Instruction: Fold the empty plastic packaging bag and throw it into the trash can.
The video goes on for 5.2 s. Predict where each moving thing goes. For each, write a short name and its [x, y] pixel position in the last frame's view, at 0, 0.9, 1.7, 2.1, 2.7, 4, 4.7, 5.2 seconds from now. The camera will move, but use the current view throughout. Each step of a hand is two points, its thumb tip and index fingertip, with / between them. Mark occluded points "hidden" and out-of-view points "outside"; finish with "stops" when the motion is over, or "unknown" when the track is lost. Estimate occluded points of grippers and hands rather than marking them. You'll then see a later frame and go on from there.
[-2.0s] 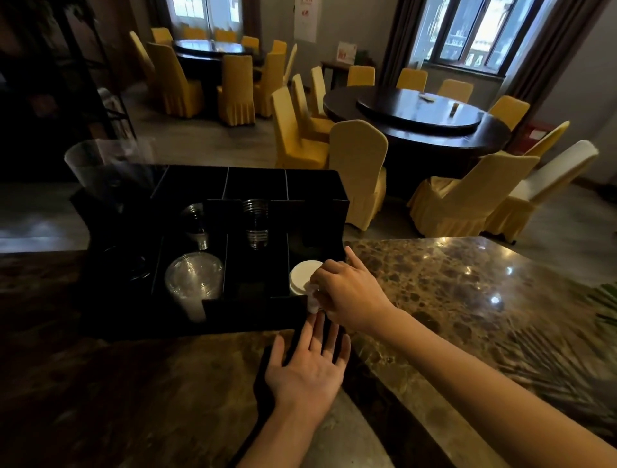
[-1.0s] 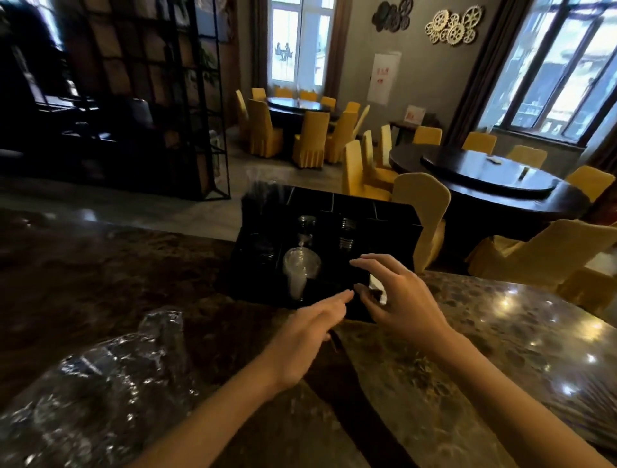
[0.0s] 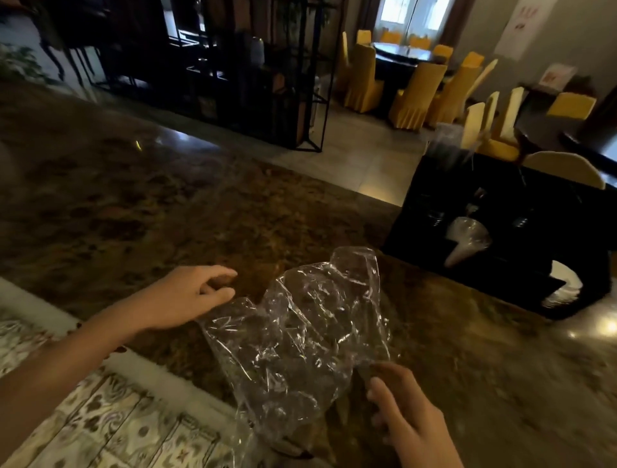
clear plastic packaging bag: [299, 343] [275, 302] [282, 264] [281, 272] [303, 273] [287, 280] [298, 283] [284, 270]
left hand: [234, 291]/[243, 273] [248, 322]/[255, 328] [294, 306]/[297, 306] [288, 316]/[289, 323] [201, 288]/[193, 253] [206, 209]/[218, 226] [250, 222]/[250, 222] [225, 207]/[228, 206]
right hand: [375, 383]/[373, 366] [337, 283]/[335, 282] [344, 346]/[333, 366] [369, 355]/[366, 347] [386, 353]/[382, 345] [409, 289]/[397, 295] [363, 234]/[362, 245] [371, 231]/[367, 241]

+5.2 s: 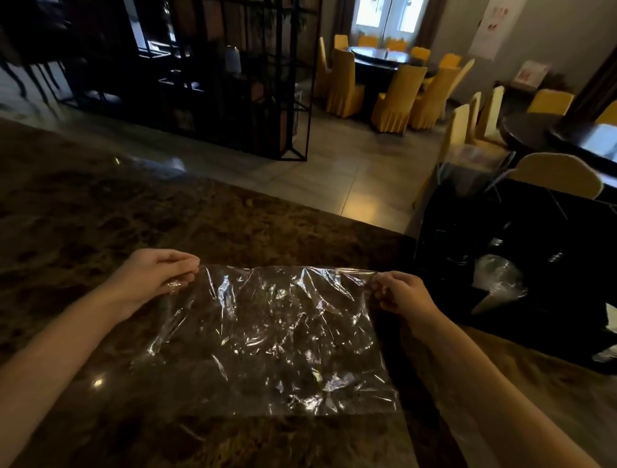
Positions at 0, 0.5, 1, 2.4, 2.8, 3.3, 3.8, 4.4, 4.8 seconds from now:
clear plastic packaging bag: [275, 340] [262, 324] [266, 329] [268, 318] [264, 325] [278, 346] [295, 353] [288, 356] [286, 358]
left hand: [194, 266]/[198, 263] [185, 242]/[186, 241] [275, 237]/[276, 237] [351, 288]/[346, 267] [313, 326]/[296, 292] [270, 292]/[259, 266] [249, 281]/[239, 262] [254, 265]/[256, 268] [236, 265]/[230, 262]
right hand: [379, 278]/[374, 290] [373, 263]/[364, 272] [396, 310]/[387, 325] [385, 339]/[390, 331] [331, 318]/[332, 290] [349, 346]/[345, 327] [343, 400]/[347, 364] [325, 263]/[339, 245] [333, 260]/[330, 257]

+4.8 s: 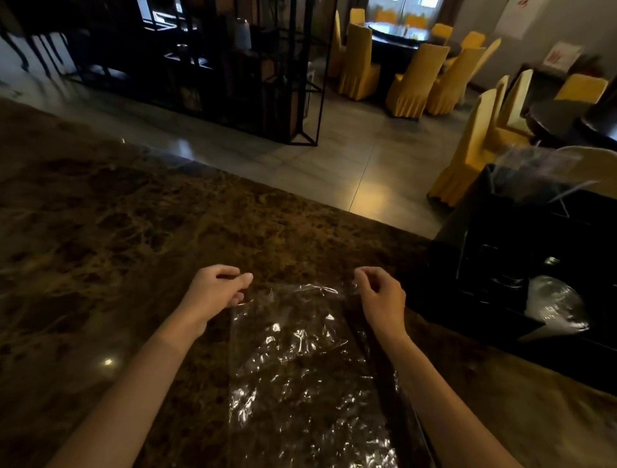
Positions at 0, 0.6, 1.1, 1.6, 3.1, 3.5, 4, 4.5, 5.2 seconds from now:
clear plastic packaging bag: [304, 381] [315, 379] [309, 374] [312, 399] [330, 405] [322, 446] outside outside outside
left hand: [250, 275]/[243, 270] [256, 267]/[249, 262] [251, 270]/[236, 255] [249, 356]/[230, 334] [245, 358]/[251, 351] [249, 364]/[254, 359] [240, 371]/[248, 371] [235, 391]/[245, 375] [211, 406]/[237, 396]
right hand: [358, 272]/[356, 270] [375, 276]/[374, 273] [384, 270]/[390, 265] [391, 351]/[413, 326] [425, 413]/[420, 388] [421, 413]/[417, 407] [421, 450]/[399, 434] [401, 467]/[395, 424] outside

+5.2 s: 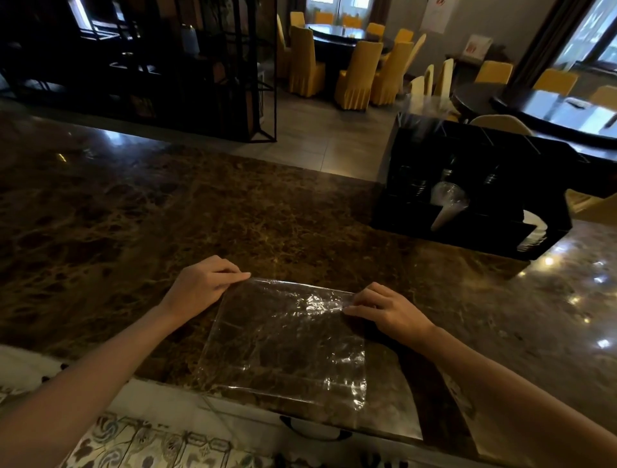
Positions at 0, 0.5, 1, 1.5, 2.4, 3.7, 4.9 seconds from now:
clear plastic packaging bag: [287, 341] [291, 340] [289, 341] [294, 340] [312, 300] [320, 315] [323, 334]
left hand: [230, 287]/[247, 275] [299, 291]/[305, 270] [300, 315]/[304, 288] [270, 315]/[267, 281] [294, 272]/[295, 269] [274, 272]/[284, 270] [306, 328]/[304, 291]
right hand: [362, 317]/[346, 306] [360, 316]/[344, 308] [293, 304]/[299, 276] [333, 321]/[344, 287] [386, 305]/[388, 285] [372, 291]/[364, 287] [308, 330]/[332, 298]

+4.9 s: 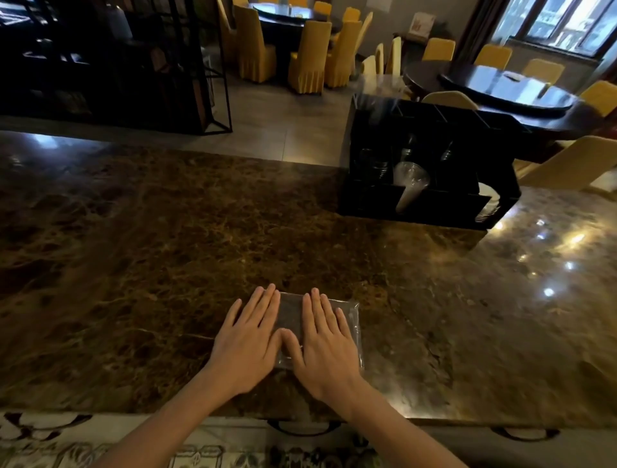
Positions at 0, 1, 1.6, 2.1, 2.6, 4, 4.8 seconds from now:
clear plastic packaging bag: [301, 331] [288, 337] [308, 345] [340, 311] [368, 313] outside outside
left hand: [282, 328]/[276, 289] [301, 326]/[301, 298] [299, 336]/[288, 331] [322, 315]/[319, 305] [351, 322]/[349, 313] outside outside
right hand: [285, 330]/[306, 293] [319, 341]/[342, 297] [357, 347]/[382, 302] [375, 342]/[393, 310] [388, 337]/[388, 327] outside outside

